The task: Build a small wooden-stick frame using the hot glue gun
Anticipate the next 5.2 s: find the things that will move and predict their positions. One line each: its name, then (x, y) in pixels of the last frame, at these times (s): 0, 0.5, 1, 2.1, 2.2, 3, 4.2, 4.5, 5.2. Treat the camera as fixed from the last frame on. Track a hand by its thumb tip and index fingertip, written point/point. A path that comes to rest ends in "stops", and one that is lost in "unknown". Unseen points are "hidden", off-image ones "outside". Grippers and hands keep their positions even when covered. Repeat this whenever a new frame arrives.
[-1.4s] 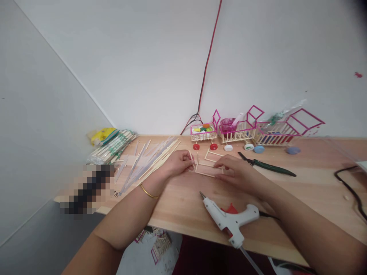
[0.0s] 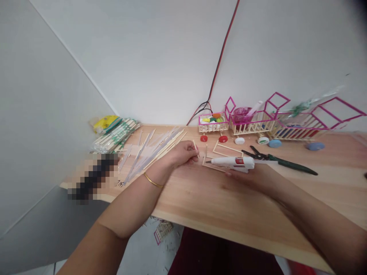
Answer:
white hot glue gun: (234, 163) (231, 163) (230, 164) (236, 161) (235, 172) (225, 212) stops
short wooden stick: (196, 149) (197, 150) (197, 150) (197, 148) (197, 149) (202, 153) stops
left hand: (200, 152)/(198, 153) (201, 155)/(199, 155) (201, 155)/(199, 155) (203, 155)/(200, 154) (204, 155)/(201, 154) (207, 162)/(204, 161) (205, 161)/(204, 162) stops
right hand: (226, 170)/(224, 165) (223, 171)/(221, 167) (223, 171)/(220, 166) (228, 171)/(235, 169) (228, 187)/(233, 177) (248, 240)/(226, 204) (261, 249)/(229, 203) (236, 178)/(234, 175) (234, 173)/(232, 174)

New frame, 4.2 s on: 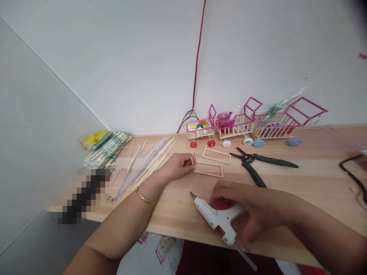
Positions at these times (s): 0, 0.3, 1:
right hand: (250, 252)/(219, 208) (224, 182)/(222, 179) (221, 177)/(220, 179)

